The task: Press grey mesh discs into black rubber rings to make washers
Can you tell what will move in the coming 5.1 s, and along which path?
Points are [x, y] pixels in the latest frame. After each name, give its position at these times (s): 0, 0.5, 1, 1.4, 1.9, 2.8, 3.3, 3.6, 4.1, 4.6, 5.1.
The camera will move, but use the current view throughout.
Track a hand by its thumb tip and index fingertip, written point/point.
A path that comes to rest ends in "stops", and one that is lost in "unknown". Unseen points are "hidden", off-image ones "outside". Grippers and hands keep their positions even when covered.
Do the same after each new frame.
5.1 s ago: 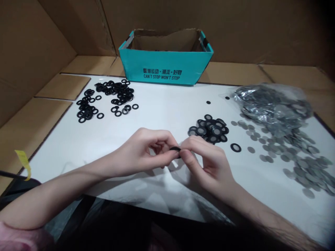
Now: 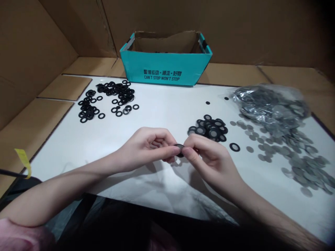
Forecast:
black rubber ring: [179, 149] [179, 154] [180, 155] [178, 153] [177, 154] [175, 154] [173, 159] [177, 156] [179, 151] [179, 150] [182, 152]
grey mesh disc: [180, 149] [179, 154] [180, 156] [178, 153] [178, 153] [175, 155] [174, 159] [177, 156] [180, 152] [180, 151] [183, 152]
left hand: [182, 152]/[176, 155] [182, 158]/[172, 160] [184, 160]/[173, 162] [178, 159]/[172, 160] [176, 158]/[172, 161] [177, 161]/[173, 163] [174, 164]/[169, 165] [177, 162]/[172, 164] [180, 155]/[175, 157] [181, 154]/[178, 153] [186, 163]/[184, 150]
right hand: [182, 147]/[185, 161] [183, 151]/[190, 167] [185, 155]/[189, 168] [183, 153]/[186, 162] [183, 153]/[190, 165] [181, 157]/[186, 167] [180, 159]/[185, 168] [183, 156]/[190, 167] [184, 152]/[188, 162] [185, 149]/[187, 160] [185, 145]/[188, 161]

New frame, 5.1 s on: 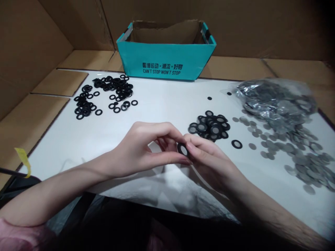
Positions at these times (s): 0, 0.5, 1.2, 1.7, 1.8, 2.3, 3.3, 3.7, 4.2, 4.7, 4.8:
left hand: [187, 162]/[185, 148] [182, 147]/[177, 150] [190, 158]/[188, 141] [188, 157]/[188, 148] [189, 160]/[189, 146] [179, 143]/[173, 150] [185, 136]/[171, 153] [189, 141]/[188, 159] [186, 137]/[195, 155] [189, 147]/[187, 156] [189, 147]/[187, 156]
right hand: [186, 142]/[188, 159] [187, 142]/[187, 155] [188, 141]/[194, 158] [186, 142]/[187, 159] [185, 142]/[183, 155] [177, 146]/[180, 150] [181, 149]/[182, 140] [181, 150]/[181, 139] [182, 148]/[177, 138] [181, 154]/[175, 143] [181, 153]/[175, 142]

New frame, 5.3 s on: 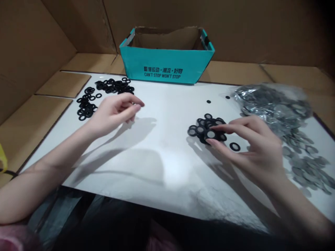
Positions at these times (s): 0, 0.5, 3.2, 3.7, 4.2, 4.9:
black rubber ring: hidden hidden [114, 101] [117, 101] [135, 102] [174, 142]
left hand: [140, 109]/[143, 109] [114, 98]/[113, 98] [115, 103]/[114, 98] [118, 103]/[117, 100] [135, 104]/[133, 103] [173, 147]/[171, 145]
right hand: [211, 139]/[210, 131] [213, 138]/[208, 127] [287, 153]/[293, 148] unknown

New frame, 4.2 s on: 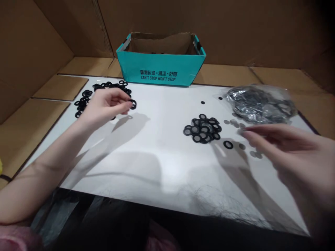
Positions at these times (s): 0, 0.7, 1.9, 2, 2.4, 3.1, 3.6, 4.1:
black rubber ring: [132, 104] [170, 141] [172, 150] [172, 149] [172, 150] [171, 154] [172, 155] [169, 157]
grey mesh disc: hidden [176, 138] [173, 148] [174, 147] [174, 146] [173, 151] [173, 153] [170, 156]
left hand: [133, 106]/[131, 105] [170, 146]/[168, 144] [172, 147]/[167, 152] [172, 146]/[168, 151] [173, 148]/[170, 153] [170, 151]/[165, 156] [172, 154]/[164, 159] [170, 158]/[166, 161]

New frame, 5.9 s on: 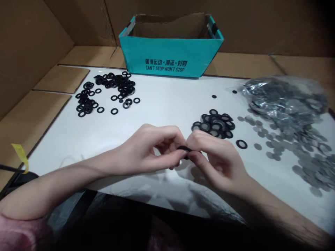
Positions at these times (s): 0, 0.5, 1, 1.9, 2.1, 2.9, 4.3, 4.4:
black rubber ring: [184, 151] [177, 155] [179, 152] [187, 146] [187, 148] [188, 143] [188, 150] [187, 146]
grey mesh disc: [184, 151] [178, 155] [179, 153] [187, 147] [188, 149] [188, 143] [188, 150] [187, 146]
left hand: [185, 154]/[181, 158] [178, 162]/[171, 162] [177, 158]/[171, 159] [191, 159]/[190, 145] [193, 161]/[188, 148] [190, 154]/[189, 145] [183, 157]/[189, 153] [181, 147]/[178, 153]
right hand: [189, 151]/[193, 165] [184, 156]/[186, 164] [185, 153]/[190, 163] [191, 137]/[194, 156] [189, 140]/[193, 159] [189, 140]/[187, 154] [181, 160]/[181, 144] [181, 155]/[181, 140]

